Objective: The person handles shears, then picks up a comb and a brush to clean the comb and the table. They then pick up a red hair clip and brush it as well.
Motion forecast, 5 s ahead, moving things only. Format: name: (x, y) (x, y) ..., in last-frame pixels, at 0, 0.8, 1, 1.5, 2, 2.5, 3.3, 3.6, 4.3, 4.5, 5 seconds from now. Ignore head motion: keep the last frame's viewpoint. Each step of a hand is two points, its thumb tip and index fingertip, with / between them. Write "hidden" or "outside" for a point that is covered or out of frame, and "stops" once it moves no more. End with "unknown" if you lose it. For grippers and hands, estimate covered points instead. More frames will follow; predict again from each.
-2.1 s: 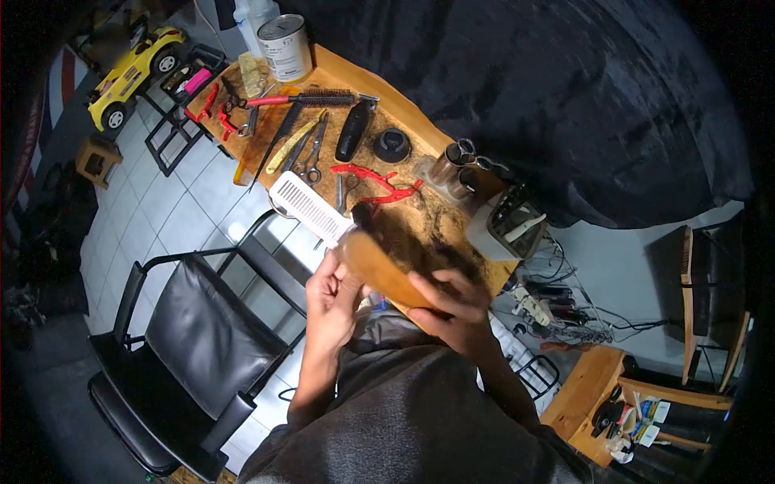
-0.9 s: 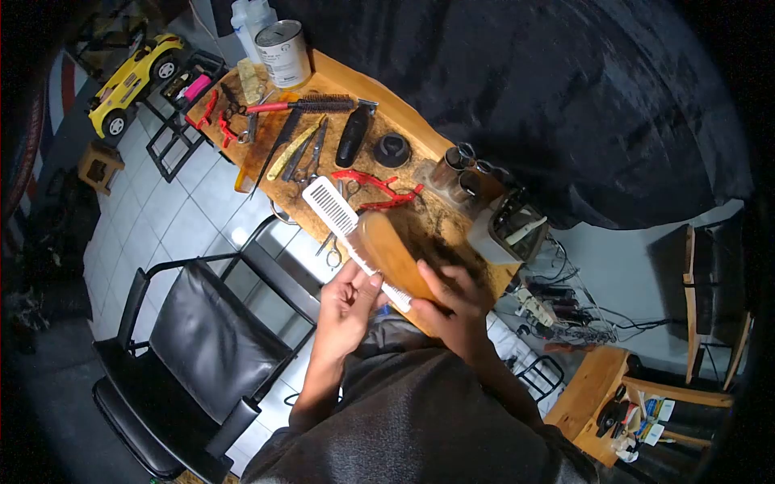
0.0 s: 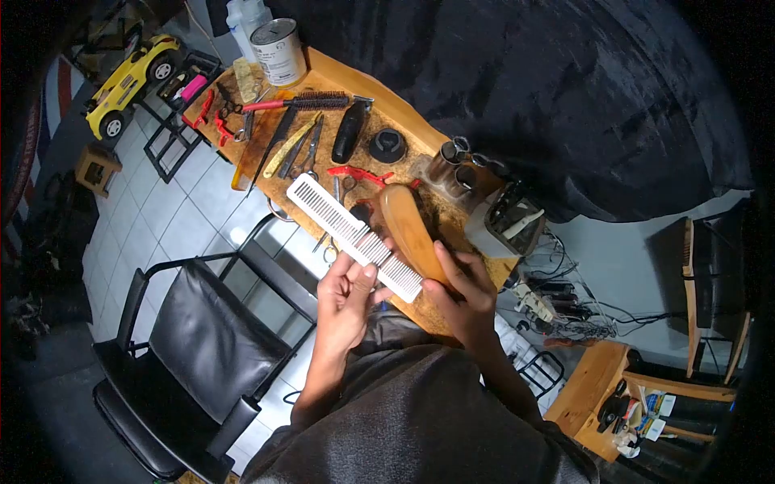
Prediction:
white comb: (355, 237) (360, 234) (349, 231) (349, 231) (357, 236) (348, 243) (352, 244) (385, 262) (377, 263) (384, 272) (346, 258)
wooden bristle brush: (414, 240) (413, 235) (402, 256) (406, 254) (386, 301) (408, 275) (372, 330) (381, 260) (371, 309) (399, 239) (382, 347)
left hand: (373, 265)/(371, 236) (381, 267)/(382, 238) (369, 258)/(369, 233) (368, 256)/(371, 234) (365, 259)/(353, 224) (355, 260)/(352, 229) (351, 260)/(343, 219) (356, 273)/(383, 236) (352, 255)/(387, 242) (364, 269)/(390, 257) (339, 253)/(348, 228)
right hand: (425, 285)/(438, 248) (424, 280)/(438, 245) (426, 301)/(431, 262) (423, 302)/(431, 262) (416, 336)/(413, 297) (438, 321)/(437, 278) (411, 358)/(398, 321) (405, 306)/(404, 271) (402, 341)/(393, 306) (423, 280)/(424, 251) (417, 367)/(402, 335)

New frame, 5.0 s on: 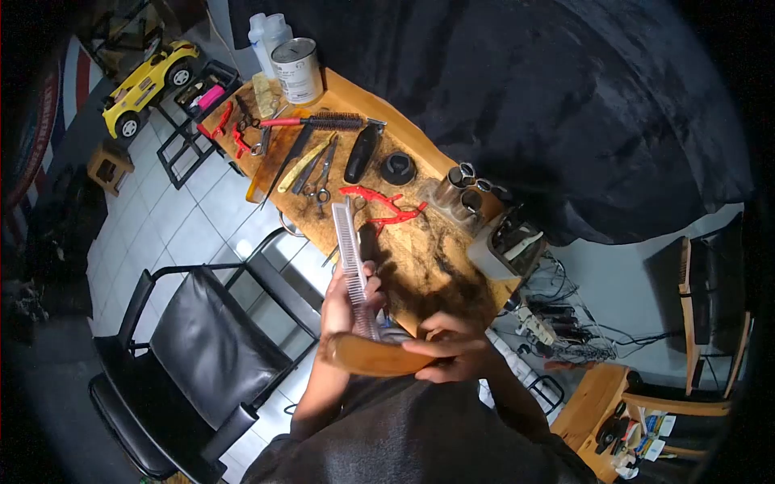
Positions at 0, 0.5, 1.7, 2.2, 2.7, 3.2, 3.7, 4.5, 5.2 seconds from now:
white comb: (355, 273) (412, 300) (400, 294) (332, 267) (396, 309) (362, 263) (384, 279) (389, 272) (388, 286)
wooden bristle brush: (385, 358) (451, 214) (408, 252) (455, 249) (429, 232) (394, 293) (450, 219) (414, 272) (408, 331)
left hand: (348, 268)/(358, 244) (414, 294)/(429, 270) (399, 284)/(409, 274) (300, 284)/(286, 244) (306, 326)/(349, 317) (361, 309)/(355, 268) (370, 343)/(370, 287) (372, 310)/(385, 280) (369, 313)/(385, 281)
right hand: (418, 379)/(404, 347) (453, 265)/(467, 229) (423, 305)/(434, 258) (459, 296)/(467, 264) (448, 285)/(442, 279) (426, 333)/(425, 292) (455, 266)/(474, 231) (437, 315)/(445, 276) (436, 362)/(439, 327)

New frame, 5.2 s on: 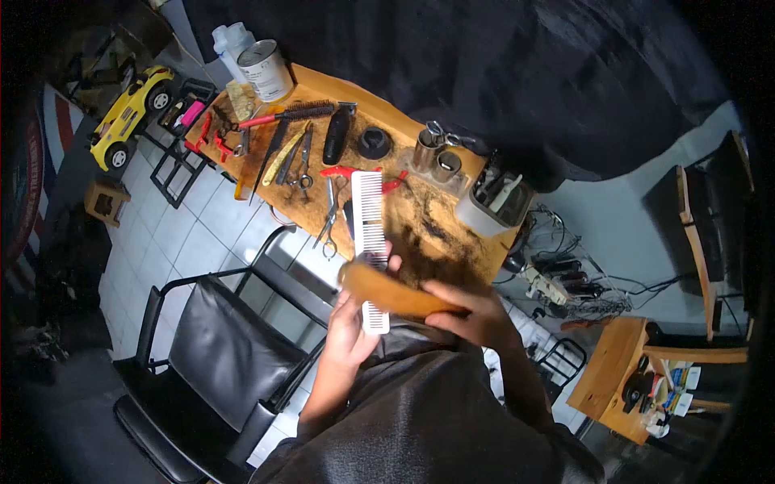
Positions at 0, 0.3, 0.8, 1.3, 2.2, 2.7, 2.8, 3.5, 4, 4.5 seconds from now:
white comb: (371, 252) (403, 294) (413, 294) (411, 308) (414, 266) (454, 292) (441, 289) (418, 281) (428, 271) (423, 285)
wooden bristle brush: (398, 295) (463, 244) (427, 312) (479, 238) (465, 311) (485, 185) (480, 211) (464, 207) (444, 273) (475, 290)
left hand: (354, 280)/(368, 248) (378, 307)/(395, 280) (394, 317)/(410, 309) (409, 329)/(417, 330) (435, 304)/(421, 287) (462, 324)/(453, 294) (459, 315)/(440, 286) (403, 308)/(420, 286) (424, 289)/(428, 275) (413, 282)/(401, 263)
right hand: (431, 324)/(430, 288) (471, 290)/(484, 261) (458, 334)/(454, 300) (493, 282)/(495, 250) (500, 321)/(480, 286) (506, 230)/(512, 191) (507, 254)/(504, 217) (497, 253)/(490, 215) (480, 288)/(473, 251) (512, 294)/(494, 261)

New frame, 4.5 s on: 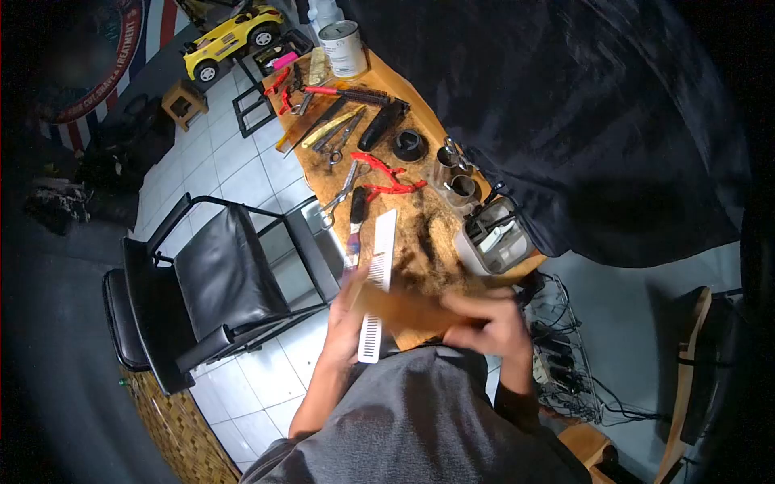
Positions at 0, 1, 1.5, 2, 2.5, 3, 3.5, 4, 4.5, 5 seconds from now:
white comb: (377, 286) (368, 275) (375, 281) (395, 294) (377, 274) (396, 299) (388, 298) (358, 264) (350, 252) (361, 263)
wooden bristle brush: (409, 310) (390, 326) (432, 264) (431, 247) (381, 361) (472, 213) (420, 258) (434, 250) (383, 285) (396, 255)
left hand: (364, 277)/(370, 258) (352, 285)/(367, 270) (369, 296)/(381, 275) (378, 310)/(399, 290) (342, 268)/(381, 257) (390, 318)/(409, 314) (381, 300)/(395, 309) (353, 268)/(354, 257) (340, 272)/(355, 262) (360, 279)/(361, 271)
right hand: (445, 334)/(443, 293) (424, 346)/(416, 307) (457, 311)/(465, 274) (447, 294)/(461, 260) (420, 369)/(404, 337) (474, 263)/(494, 232) (444, 301)/(452, 268) (445, 305)/(454, 269) (410, 338)/(407, 292) (419, 316)/(419, 265)

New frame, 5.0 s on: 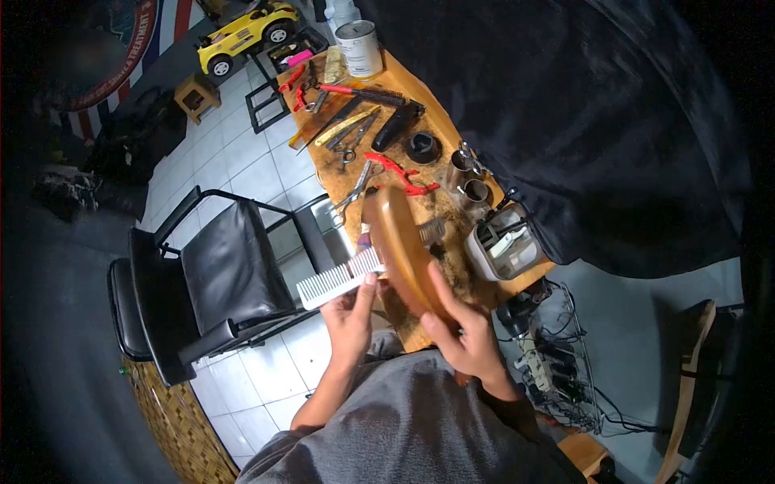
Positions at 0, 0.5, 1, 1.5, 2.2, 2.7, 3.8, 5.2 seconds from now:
white comb: (372, 263) (412, 286) (413, 281) (399, 280) (401, 277) (393, 264) (378, 249) (337, 296)
wooden bristle brush: (408, 257) (423, 235) (420, 241) (401, 270) (379, 263) (365, 288) (344, 300) (413, 270)
left hand: (370, 278)/(372, 271) (400, 305)/(401, 282) (401, 304)/(402, 283) (384, 308)/(383, 286) (384, 297)/(389, 303) (374, 301)/(379, 297) (380, 295)/(366, 276) (325, 266)/(333, 243)
right hand: (428, 318)/(431, 267) (432, 293)/(443, 242) (429, 304)/(435, 254) (420, 328)/(423, 278) (404, 321)/(403, 271) (397, 338)/(387, 289) (384, 350)/(369, 304) (431, 333)/(437, 291)

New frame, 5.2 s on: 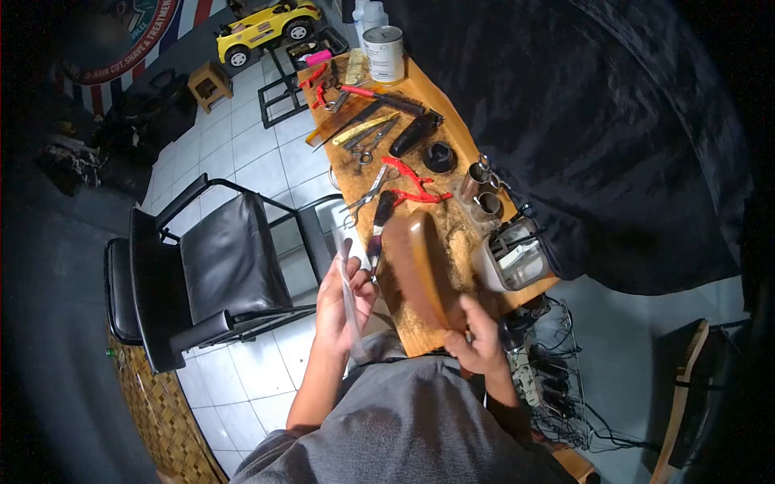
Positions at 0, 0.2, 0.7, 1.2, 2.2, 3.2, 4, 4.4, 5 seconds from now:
white comb: (349, 294) (362, 297) (401, 274) (361, 259) (392, 293) (353, 281) (367, 300) (343, 283) (342, 291)
wooden bristle brush: (426, 275) (384, 314) (428, 257) (401, 275) (421, 250) (413, 277) (436, 254) (418, 267) (435, 265)
left hand: (340, 263)/(349, 241) (356, 266)/(365, 246) (397, 294)/(395, 262) (343, 276)/(364, 273) (403, 302)/(407, 293) (375, 271)/(377, 256) (414, 300)/(415, 294) (390, 279)/(396, 275) (391, 284)/(403, 269)
right hand: (440, 337)/(448, 297) (411, 353)/(415, 310) (429, 309)/(446, 270) (413, 327)/(421, 279) (428, 305)/(436, 259) (432, 326)/(433, 284) (442, 303)/(455, 259) (432, 321)/(438, 279) (441, 316)/(451, 275)

